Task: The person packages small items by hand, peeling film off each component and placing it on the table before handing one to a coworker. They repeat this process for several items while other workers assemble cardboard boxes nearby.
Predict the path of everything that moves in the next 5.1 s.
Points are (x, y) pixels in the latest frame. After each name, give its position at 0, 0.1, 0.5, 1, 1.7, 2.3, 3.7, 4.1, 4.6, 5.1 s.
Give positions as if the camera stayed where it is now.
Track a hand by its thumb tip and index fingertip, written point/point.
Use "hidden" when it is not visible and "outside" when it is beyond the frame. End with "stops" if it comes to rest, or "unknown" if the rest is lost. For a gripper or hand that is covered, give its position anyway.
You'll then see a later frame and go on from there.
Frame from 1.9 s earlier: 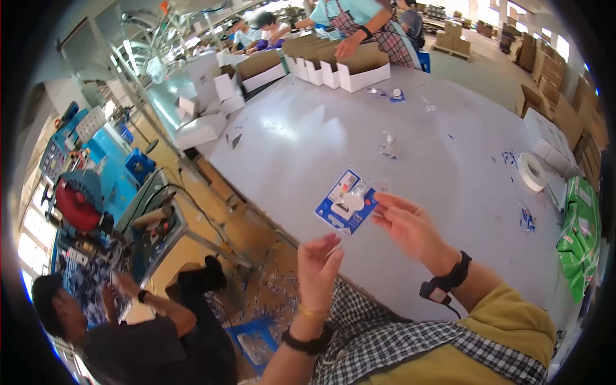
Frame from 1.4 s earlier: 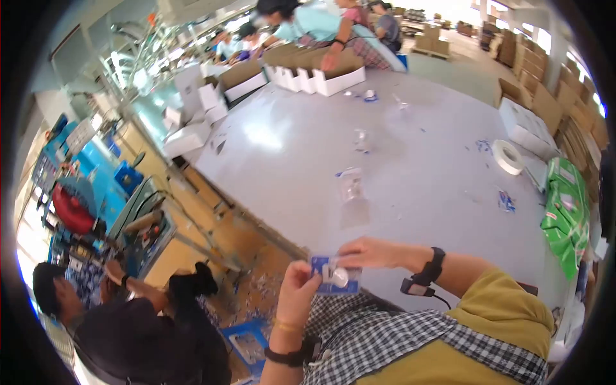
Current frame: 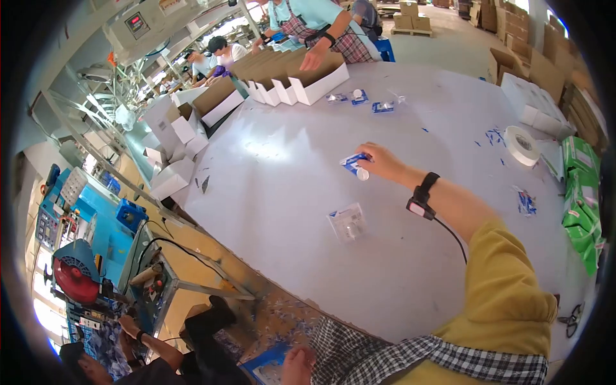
blue carded blister pack: (356, 166) (365, 170) (371, 123) (347, 113) stops
blue carded blister pack: (347, 222) (347, 222) (347, 222) (334, 249) (322, 333) (340, 338) (326, 110) stops
blue carded blister pack: hidden hidden hidden hidden hidden (286, 265) (440, 140) (379, 228) (346, 352) (346, 347)
left hand: (302, 354)/(305, 347) (305, 354)/(308, 347) (306, 368)/(310, 363) (300, 360)/(302, 355) (309, 358)/(293, 343) (303, 353)/(298, 353) (279, 368)/(276, 369) (307, 335)/(305, 329) (325, 359)/(316, 355) (317, 362)/(312, 362)
right hand: (360, 164)/(357, 159) (368, 164)/(368, 160) (381, 129)/(381, 129) (332, 239)/(329, 235) (306, 318)/(300, 324) (316, 342)/(310, 342) (435, 147)/(435, 142) (382, 230)/(378, 224) (330, 351)/(327, 350) (319, 350)/(320, 347)

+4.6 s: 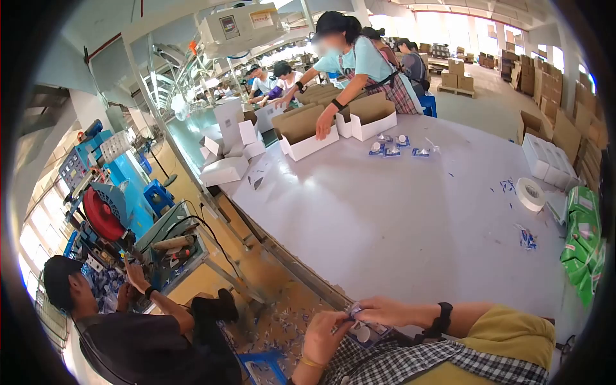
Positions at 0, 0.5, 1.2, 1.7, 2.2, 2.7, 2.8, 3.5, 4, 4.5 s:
blue carded blister pack: (365, 327) (364, 328) (382, 190) (377, 156) stops
blue carded blister pack: hidden hidden hidden hidden (385, 183) (386, 189) (383, 208) (343, 320) (358, 332) (372, 328)
left hand: (350, 323)/(344, 317) (342, 326)/(339, 323) (271, 337)/(269, 328) (326, 361)/(326, 360) (323, 368)/(324, 368) (322, 364)/(319, 362) (316, 342)/(315, 340) (333, 323)/(318, 310) (336, 328)/(333, 323) (348, 327)/(348, 322)
right hand: (356, 315)/(352, 318) (347, 315)/(346, 316) (401, 213)/(396, 215) (401, 236)/(397, 235) (396, 202)/(388, 182) (396, 192)/(392, 186) (392, 205)/(389, 202) (346, 313)/(341, 314) (347, 324)/(349, 327) (355, 312)/(354, 315)

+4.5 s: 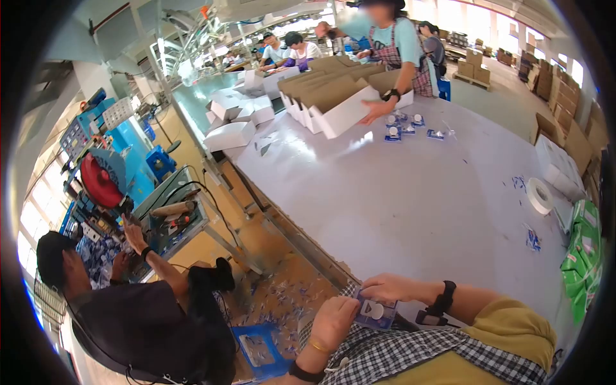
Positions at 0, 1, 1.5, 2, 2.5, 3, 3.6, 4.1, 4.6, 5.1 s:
blue carded blister pack: (375, 311) (396, 144) stops
blue carded blister pack: hidden hidden (376, 175) (372, 186) (353, 251) (372, 302) (425, 140) stops
left hand: (355, 310)/(356, 304) (283, 327)/(282, 323) (314, 328)/(314, 324) (315, 335)/(313, 331) (324, 291)/(324, 285) (341, 308)/(338, 305) (326, 344)/(330, 346) (322, 338)/(327, 342) (321, 338)/(326, 348) (319, 338)/(323, 343)
right hand: (363, 293)/(360, 297) (418, 210)/(415, 211) (378, 206)/(376, 191) (381, 184)/(369, 177) (351, 247)/(346, 243) (365, 290)/(361, 291) (410, 251)/(408, 235) (409, 262)/(409, 239) stops

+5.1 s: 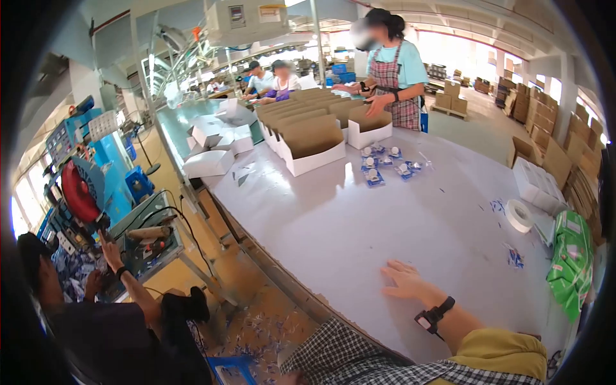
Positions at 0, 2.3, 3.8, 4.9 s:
blue carded blister pack: hidden hidden (347, 343) (388, 173)

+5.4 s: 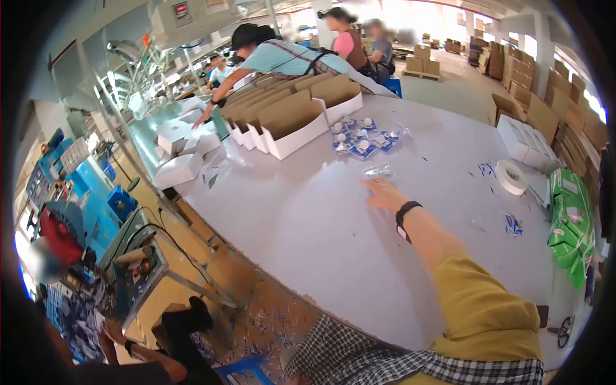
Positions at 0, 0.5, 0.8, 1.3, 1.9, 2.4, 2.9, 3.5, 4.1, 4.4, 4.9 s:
blue carded blister pack: (377, 171) (376, 193) (375, 207) (327, 338) (338, 361) (330, 353) (332, 357) (333, 325) (391, 154) stops
blue carded blister pack: hidden hidden hidden hidden hidden hidden hidden (349, 173) (349, 173) (349, 173) (324, 259)

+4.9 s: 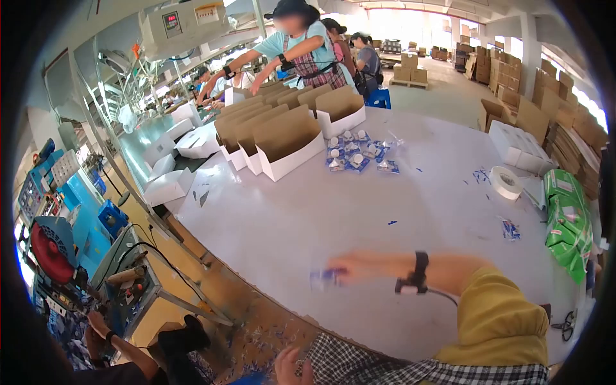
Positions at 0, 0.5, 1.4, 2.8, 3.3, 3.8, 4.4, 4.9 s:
blue carded blister pack: (325, 279) (327, 370) (353, 380) (323, 178) stops
blue carded blister pack: hidden hidden hidden hidden (316, 236) (315, 225) (323, 350) outside
left hand: (309, 362)/(298, 352) (317, 384)/(319, 381) outside (317, 384)/(314, 380) outside outside (315, 377)/(308, 370) outside
right hand: (341, 279)/(331, 274) (336, 371)/(324, 367) (341, 382)/(342, 380) (373, 281)/(368, 274) (379, 256)/(373, 239) (322, 227)/(315, 214) (326, 338)/(327, 334) (342, 376)/(330, 368)

